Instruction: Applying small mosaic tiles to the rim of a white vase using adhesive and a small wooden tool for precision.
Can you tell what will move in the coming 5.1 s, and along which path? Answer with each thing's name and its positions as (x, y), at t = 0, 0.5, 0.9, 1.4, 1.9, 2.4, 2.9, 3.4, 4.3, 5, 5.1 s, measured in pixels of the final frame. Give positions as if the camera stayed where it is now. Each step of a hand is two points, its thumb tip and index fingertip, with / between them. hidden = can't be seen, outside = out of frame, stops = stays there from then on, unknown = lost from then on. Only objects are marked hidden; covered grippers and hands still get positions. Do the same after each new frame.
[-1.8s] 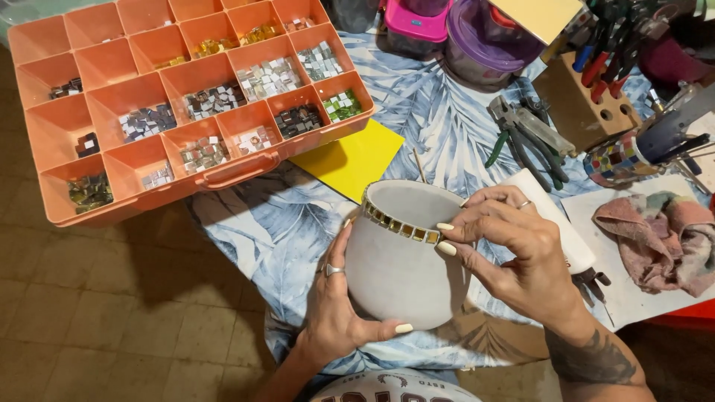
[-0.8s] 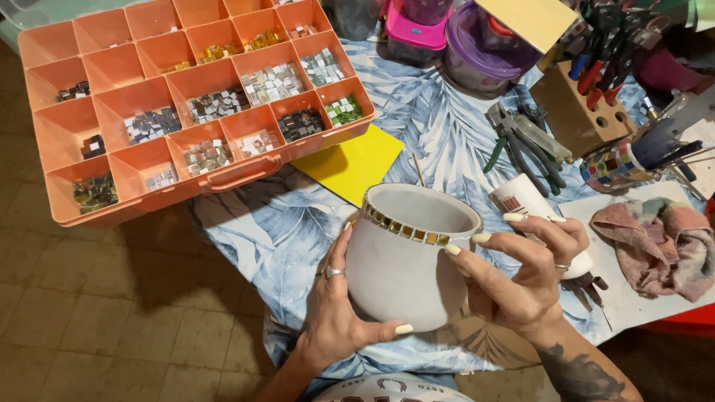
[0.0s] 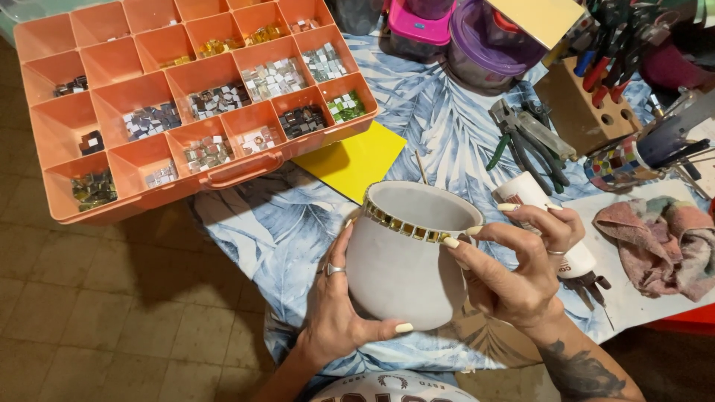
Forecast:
right hand: (467, 264)/(452, 245) (451, 248)/(451, 229) (455, 245)/(451, 232) (455, 244)/(448, 233) (454, 245)/(447, 232) (469, 258)/(463, 256) (464, 261)/(457, 251) (460, 259)/(455, 249) (466, 255)/(462, 252) (453, 247)/(453, 234) (452, 247)/(452, 234)

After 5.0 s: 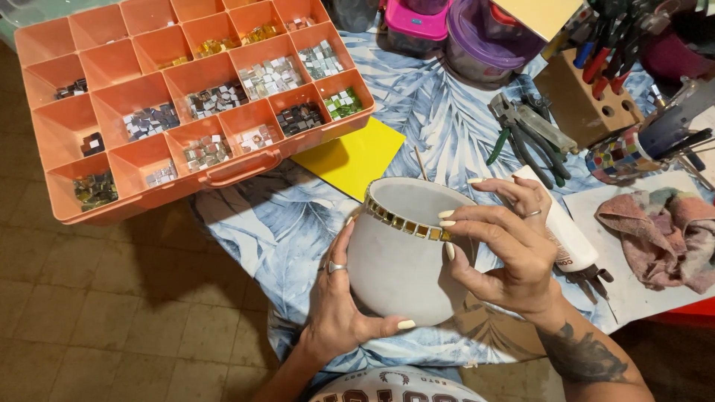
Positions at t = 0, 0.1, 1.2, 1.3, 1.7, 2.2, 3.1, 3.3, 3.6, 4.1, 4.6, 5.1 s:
white vase: (409, 254) (409, 254) (408, 253) (409, 254) (410, 268) (389, 274) (378, 284) (378, 282) (378, 284) (377, 283) (377, 284) (394, 276)
left hand: (407, 321)/(348, 220) (406, 321)/(347, 221) (405, 322)/(347, 220) (406, 322)/(346, 220) (399, 330)/(348, 225) (394, 337)/(334, 230) (386, 339)/(333, 233) (386, 340)/(332, 231) (388, 341)/(334, 232) (387, 338)/(336, 231) (390, 341)/(334, 233) (399, 346)/(342, 236)
right hand: (450, 241)/(450, 228) (449, 241)/(449, 228) (472, 254)/(465, 246) (471, 251)/(463, 243) (348, 181)/(325, 164) (92, 174)/(92, 201) (71, 181)/(100, 193) (73, 180)/(109, 180) (72, 168)/(108, 183) (76, 183)/(91, 185) (75, 179)/(99, 181) (36, 122)/(89, 126)

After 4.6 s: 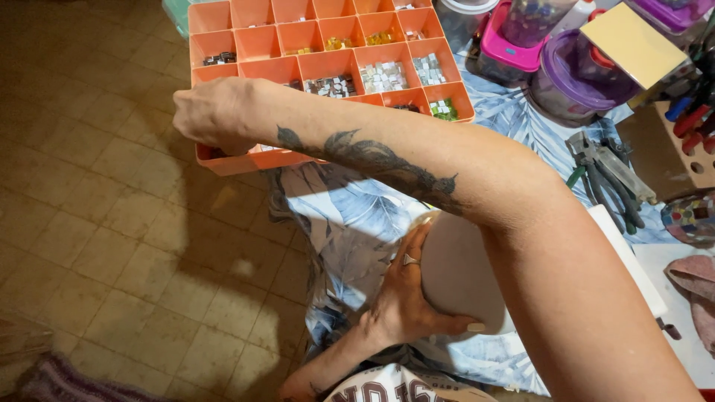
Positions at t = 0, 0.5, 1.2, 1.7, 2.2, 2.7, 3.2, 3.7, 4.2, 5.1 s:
white vase: (464, 271) (483, 268) (504, 262) (501, 256) (505, 257) (503, 258) stops
small gold mosaic tile: hidden hidden hidden hidden hidden (615, 269) (571, 253) (550, 244) stops
left hand: (470, 325)/(427, 219) (479, 332)/(436, 223) (484, 322)/(445, 221) (483, 312)/(442, 215) (487, 314)/(444, 214) (483, 317)/(440, 214) (485, 309)/(439, 211) (484, 310)/(439, 211) stops
right hand: (213, 130)/(228, 136) (225, 74)/(261, 85) (576, 275)/(573, 264) (565, 277)/(565, 257) (577, 261)/(581, 255) (624, 276)/(633, 265) (571, 257)/(583, 249) (554, 248)/(563, 237) (556, 247)/(559, 236) (547, 251)/(555, 240)

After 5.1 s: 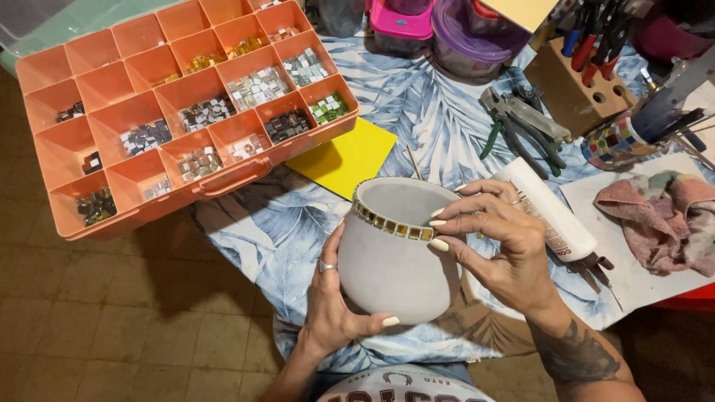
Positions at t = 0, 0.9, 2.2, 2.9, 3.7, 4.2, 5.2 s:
right hand: (435, 242)/(438, 228) (432, 239)/(434, 227) (454, 265)/(443, 238) (456, 263)/(444, 237) (455, 265)/(444, 239) (455, 261)/(443, 240) (461, 261)/(479, 272)

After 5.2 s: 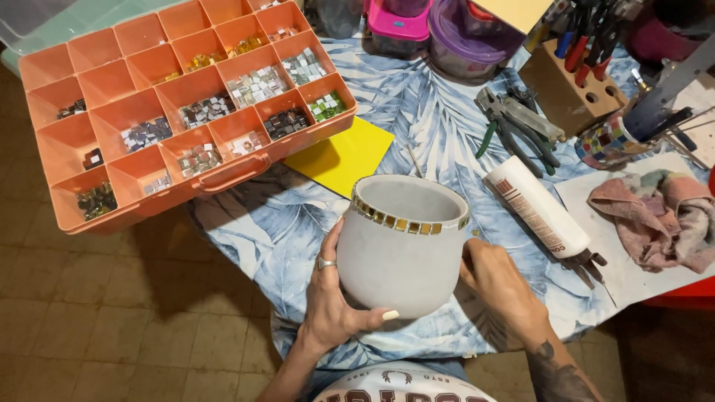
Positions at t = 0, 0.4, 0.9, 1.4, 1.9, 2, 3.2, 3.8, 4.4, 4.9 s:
white vase: (402, 247) (401, 248) (399, 246) (406, 248) (409, 249) (416, 250) (426, 254) stops
thin wooden stick: hidden hidden (569, 263) (572, 249) (552, 331) (544, 330) (521, 336) stops
left hand: (392, 314)/(337, 219) (390, 313)/(335, 219) (392, 313)/(336, 219) (414, 319)/(337, 233) (423, 319)/(340, 237) (429, 322)/(344, 241) (439, 323)/(355, 244) stops
right hand: (456, 257)/(474, 269) (566, 224)/(567, 225) (520, 261)/(496, 239) (535, 248)/(520, 229) (490, 287)/(494, 282) (490, 286)/(478, 274) (478, 284)/(476, 277) (480, 284)/(480, 276) (478, 285)/(480, 278) (478, 283)/(475, 273)

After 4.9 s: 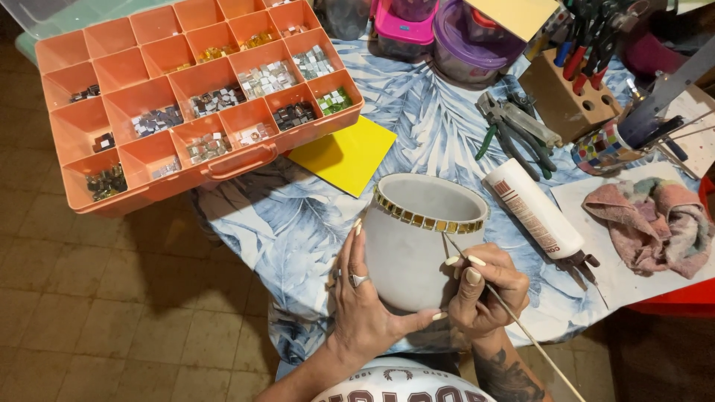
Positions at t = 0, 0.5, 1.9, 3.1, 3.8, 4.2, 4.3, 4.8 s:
thin wooden stick: (516, 319) (527, 327) (528, 322) (547, 314) (528, 305) stops
right hand: (476, 270)/(474, 260) (484, 279)/(484, 269) (484, 269)/(481, 260) (499, 263)/(497, 259) (485, 260)/(486, 256) stops

